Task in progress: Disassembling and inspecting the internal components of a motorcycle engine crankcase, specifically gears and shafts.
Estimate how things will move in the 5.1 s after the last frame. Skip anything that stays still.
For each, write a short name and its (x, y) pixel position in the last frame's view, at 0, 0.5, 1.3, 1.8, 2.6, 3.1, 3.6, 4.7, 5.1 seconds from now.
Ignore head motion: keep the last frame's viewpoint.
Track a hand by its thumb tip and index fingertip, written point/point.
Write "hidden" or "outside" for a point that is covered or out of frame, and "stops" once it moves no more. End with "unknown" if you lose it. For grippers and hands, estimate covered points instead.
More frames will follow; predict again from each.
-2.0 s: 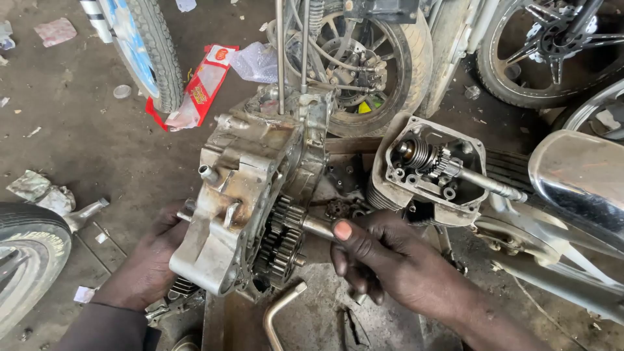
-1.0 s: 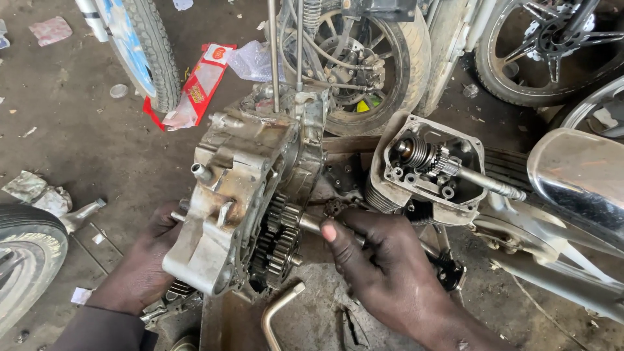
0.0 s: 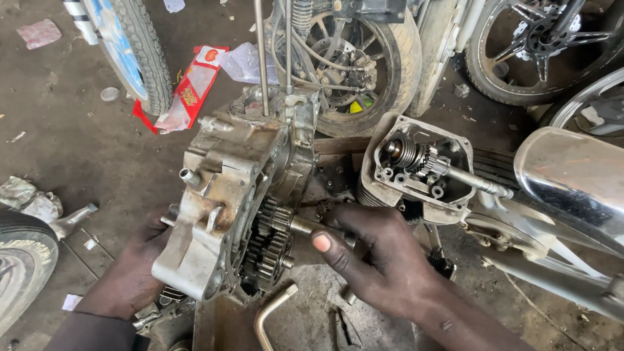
right hand: (318, 236)/(339, 258) (310, 241)/(311, 223) (313, 229)/(316, 259) (321, 250)/(310, 229) (301, 242)/(285, 213) (290, 242)/(272, 216) (335, 220)/(315, 208) (305, 226)/(313, 260) (307, 256)/(304, 233)

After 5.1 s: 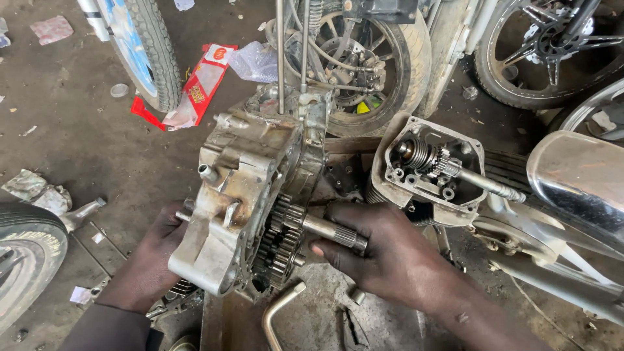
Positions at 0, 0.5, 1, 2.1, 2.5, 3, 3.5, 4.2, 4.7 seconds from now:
left hand: (200, 221)/(197, 219) (196, 224)/(203, 214) (199, 222)/(201, 214) (199, 220)/(202, 217) (197, 221)/(198, 217) (195, 225)/(196, 212) (204, 219)/(208, 211) (200, 220)/(201, 213) (200, 219)/(202, 215)
right hand: (315, 256)/(313, 232) (310, 235)/(301, 210) (308, 237)/(291, 208) (308, 240)/(302, 205) (300, 240)/(297, 229) (305, 242)/(296, 225) (329, 232)/(315, 210) (321, 236)/(327, 240) (327, 255)/(321, 229)

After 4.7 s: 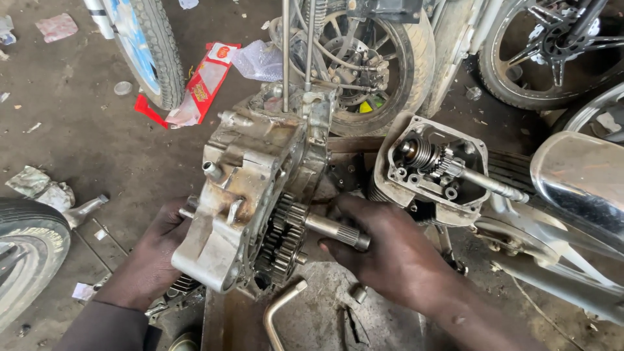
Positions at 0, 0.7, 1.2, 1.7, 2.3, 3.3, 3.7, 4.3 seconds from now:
left hand: (200, 218)/(202, 214) (202, 233)/(207, 221) (202, 216)/(202, 215) (207, 213)/(209, 214) (200, 216)/(200, 213) (207, 241)/(216, 226) (202, 239)/(215, 224) (206, 235)/(217, 222)
right hand: (327, 254)/(321, 228) (309, 235)/(303, 202) (306, 239)/(296, 200) (332, 245)/(308, 212) (334, 223)/(349, 260) (326, 232)/(345, 258) (328, 247)/(339, 240) (312, 218)/(305, 197)

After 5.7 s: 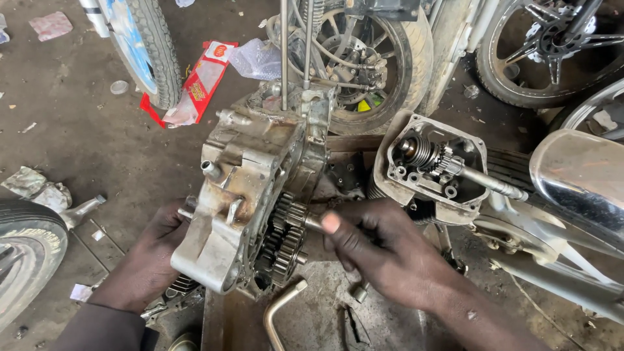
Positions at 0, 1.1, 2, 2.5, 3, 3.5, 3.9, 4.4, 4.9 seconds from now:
right hand: (322, 222)/(333, 259) (315, 241)/(299, 201) (323, 234)/(306, 205) (317, 239)/(311, 223) (315, 235)/(324, 243) (311, 241)/(300, 196) (312, 240)/(298, 204) (314, 241)/(298, 197) (312, 249)/(312, 246)

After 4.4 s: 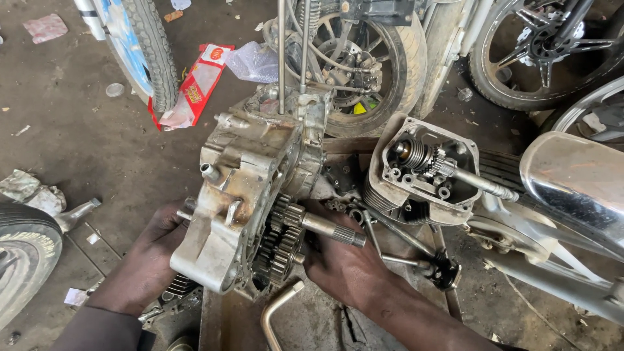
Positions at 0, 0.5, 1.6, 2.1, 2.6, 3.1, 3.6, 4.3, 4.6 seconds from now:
left hand: (198, 221)/(204, 212) (203, 216)/(205, 215) (200, 235)/(207, 222) (203, 243)/(210, 222) (199, 216)/(205, 208) (196, 220)/(203, 212) (201, 215)/(204, 209) (198, 216)/(208, 216) (204, 246)/(214, 224)
right hand: (312, 243)/(296, 200) (310, 251)/(309, 248) (312, 248)/(302, 220) (311, 242)/(302, 197) (312, 239)/(300, 196) (310, 236)/(298, 203) (312, 241)/(298, 199) (321, 227)/(305, 194) (309, 240)/(298, 205)

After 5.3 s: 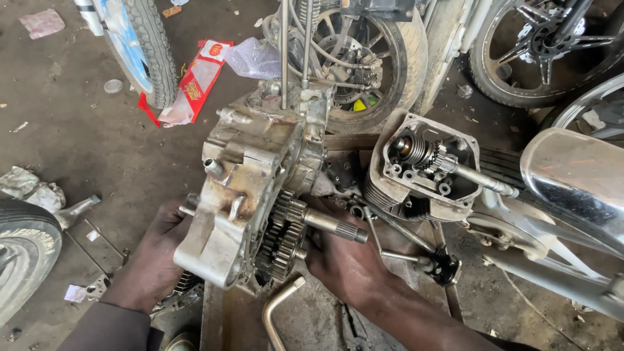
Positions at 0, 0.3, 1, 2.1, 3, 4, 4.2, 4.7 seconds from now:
aluminium engine crankcase half: (254, 180) (274, 188) (274, 165) (271, 167) (268, 167) stops
splined transmission shaft with gears: (316, 218) (335, 225) (341, 186) (339, 187) (337, 186) (335, 185) stops
left hand: (209, 216)/(205, 213) (236, 216)/(256, 221) (233, 190)/(236, 236) (230, 199)/(224, 245) (227, 208)/(230, 245) (225, 199)/(227, 233) (223, 206)/(227, 232) (226, 205)/(235, 230)
right hand: (311, 234)/(298, 199) (320, 261)/(311, 231) (320, 241)/(313, 213) (317, 234)/(310, 211) (337, 234)/(321, 215) (336, 228)/(326, 199) (328, 191)/(323, 187) (352, 191)/(343, 213)

